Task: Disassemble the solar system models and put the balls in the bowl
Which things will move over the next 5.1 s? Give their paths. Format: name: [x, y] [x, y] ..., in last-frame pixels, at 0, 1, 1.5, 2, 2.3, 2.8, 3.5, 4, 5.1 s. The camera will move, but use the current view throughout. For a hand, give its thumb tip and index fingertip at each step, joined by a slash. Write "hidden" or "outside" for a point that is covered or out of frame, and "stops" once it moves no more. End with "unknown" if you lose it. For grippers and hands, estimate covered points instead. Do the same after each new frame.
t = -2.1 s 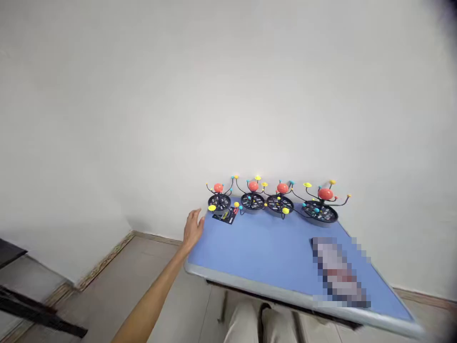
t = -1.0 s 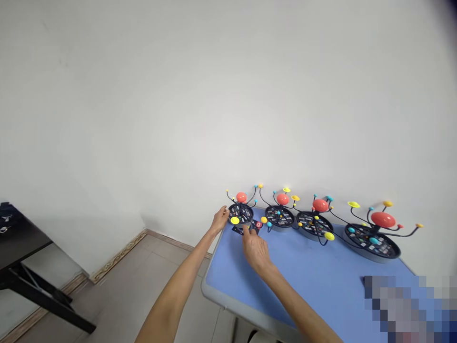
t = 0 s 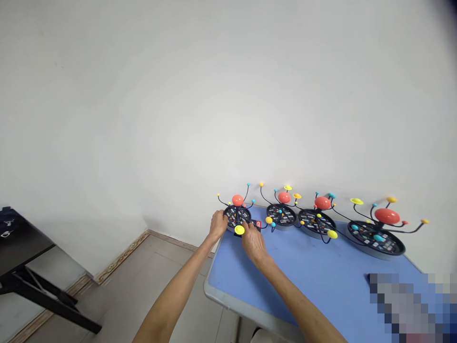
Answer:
solar system model with black base: [236, 218] [259, 272] [272, 282] [281, 282] [281, 282] [286, 286] [286, 282] stops
red sun half: [238, 200] [261, 248] [275, 256] [287, 258] [287, 258] [292, 260] [290, 256] [289, 255] [293, 251]
yellow ringed planet: [239, 230] [283, 318] [323, 331] [347, 313] [347, 313] [351, 291] [346, 281] [346, 279] [347, 275]
orange planet ball: [268, 220] [323, 287] [337, 275] [331, 252] [331, 252] [328, 246] [325, 241] stops
left hand: [223, 216]/[227, 217] [240, 271]/[242, 263] [260, 291]/[252, 273] [273, 313]/[252, 272] [280, 323]/[257, 268] [288, 316]/[257, 265] [286, 311]/[260, 264] [287, 311]/[260, 264] [289, 307]/[260, 263]
right hand: [249, 232]/[242, 229] [287, 308]/[267, 290] [301, 307]/[284, 294] [321, 306]/[312, 286] [321, 319]/[318, 305] [305, 296]/[309, 304] [308, 286]/[312, 312] [309, 287]/[320, 318] [308, 308]/[293, 304]

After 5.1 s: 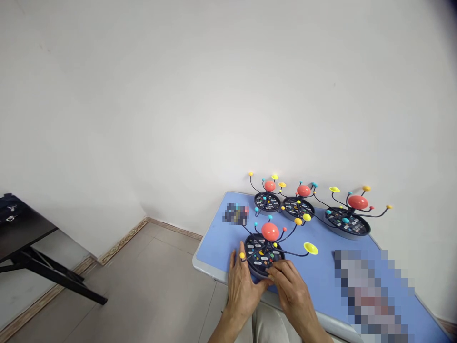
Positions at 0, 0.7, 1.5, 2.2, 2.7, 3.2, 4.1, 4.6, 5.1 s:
solar system model with black base: [264, 254] [262, 254] [258, 253] [257, 253] [268, 253] [281, 259] [281, 270] [277, 273] [281, 269]
clear plastic bowl: hidden hidden hidden hidden [257, 271] [247, 259] [232, 248] stops
red sun half: [270, 231] [263, 230] [261, 228] [259, 228] [277, 227] [290, 233] [284, 247] [279, 250] [289, 244]
yellow ringed planet: [311, 249] [302, 236] [300, 233] [298, 231] [313, 232] [331, 241] [328, 251] [321, 254] [325, 253]
orange planet ball: [298, 221] [286, 212] [282, 208] [280, 208] [292, 207] [307, 218] [307, 223] [303, 227] [309, 228]
left hand: [264, 276]/[243, 242] [253, 273]/[244, 240] [251, 274]/[236, 236] [253, 274]/[236, 240] [261, 278]/[240, 239] [240, 274]/[244, 265] [256, 273]/[255, 260] [265, 275]/[256, 260] [268, 267]/[263, 256]
right hand: [276, 274]/[265, 272] [278, 275]/[266, 272] [277, 276]/[265, 274] [269, 275]/[262, 271] [280, 274]/[273, 272] [293, 282]/[286, 278] [294, 297]/[285, 291] [292, 302]/[282, 293] [300, 295]/[285, 287]

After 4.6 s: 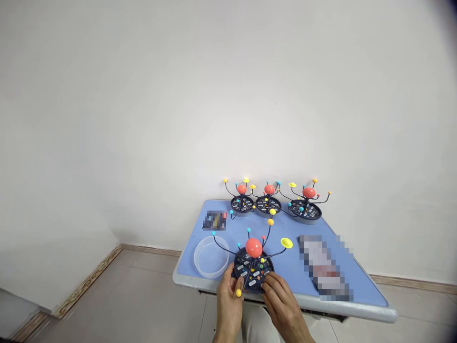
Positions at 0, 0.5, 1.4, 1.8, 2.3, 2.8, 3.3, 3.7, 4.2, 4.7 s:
solar system model with black base: [253, 269] [257, 265] [261, 253] [259, 254] [258, 253] [258, 253] [254, 250] [254, 250] [255, 251] [257, 253]
red sun half: [253, 247] [261, 240] [263, 233] [262, 235] [259, 234] [259, 234] [257, 233] [253, 234] [255, 235] [256, 228]
yellow ringed planet: [286, 243] [290, 241] [294, 237] [294, 241] stops
orange planet ball: [271, 222] [276, 222] [283, 218] [285, 220] stops
left hand: [243, 273]/[236, 262] [246, 266]/[242, 256] [239, 260]/[229, 250] [235, 265]/[231, 258] [232, 302]/[231, 285] [260, 279]/[257, 263] [263, 254]/[255, 244] [259, 251]/[261, 248] [256, 250]/[264, 257] [255, 249]/[260, 247]
right hand: [267, 292]/[259, 287] [273, 284]/[261, 280] [272, 271]/[263, 270] [269, 271]/[259, 269] [289, 275]/[277, 266] [277, 276]/[264, 272] [254, 231]/[257, 229] [253, 238]/[256, 234] [252, 240]/[257, 235] [258, 232]/[256, 230]

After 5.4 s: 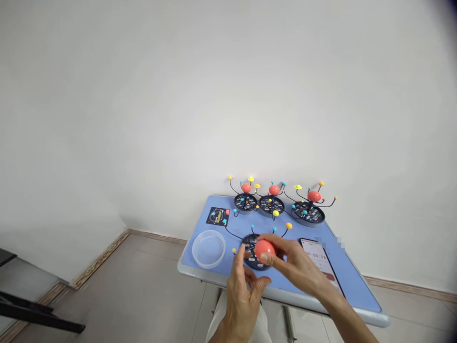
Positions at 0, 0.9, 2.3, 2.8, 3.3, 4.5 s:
red sun half: [265, 250] [224, 268] [217, 249] stops
red sun half: hidden [195, 257] [206, 247] stops
left hand: [261, 274]/[242, 244] [198, 263]/[195, 247] [208, 252]/[210, 250] [287, 283]/[292, 266] [289, 260]/[298, 259] [289, 259]/[296, 270]
right hand: [259, 251]/[256, 250] [220, 276]/[217, 254] [238, 260]/[233, 258] [289, 245]/[291, 234] [291, 249]/[291, 253] [294, 255]/[287, 253]

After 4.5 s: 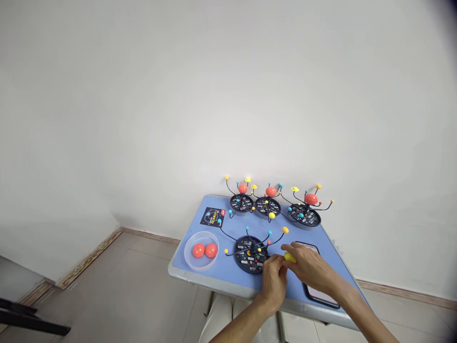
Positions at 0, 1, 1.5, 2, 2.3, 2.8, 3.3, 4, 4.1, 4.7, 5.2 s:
yellow ringed planet: [290, 256] [288, 257] [288, 258] [289, 251] [292, 251] [252, 265] hidden hidden hidden [206, 260] [206, 260]
right hand: [289, 259]/[282, 257] [298, 261]/[286, 265] [296, 262]/[281, 257] [296, 255]/[284, 255] [293, 246]/[282, 241] [252, 266]/[245, 257] [207, 256]/[201, 257] [203, 261]/[201, 262] [203, 262]/[201, 262] [234, 222]/[232, 223] [284, 225]/[284, 227]

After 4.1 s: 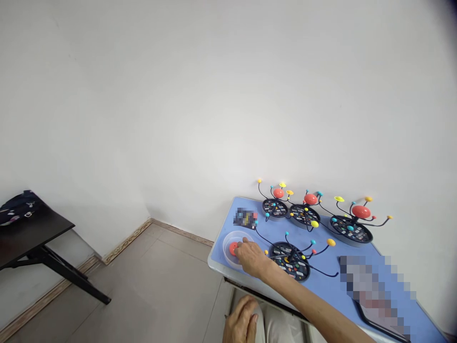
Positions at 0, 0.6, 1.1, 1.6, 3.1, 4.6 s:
orange planet ball: [331, 242] hidden hidden [335, 247] hidden [340, 249]
left hand: [252, 315]/[258, 302] [260, 323]/[266, 313] [334, 316]/[340, 300] [331, 265]/[331, 251] [333, 259]/[339, 260] [334, 260]/[338, 259]
right hand: [242, 259]/[239, 259] [282, 224]/[278, 225] [331, 235]/[329, 238] [337, 244]/[337, 253] [338, 251]/[335, 254] [351, 252]/[332, 250]

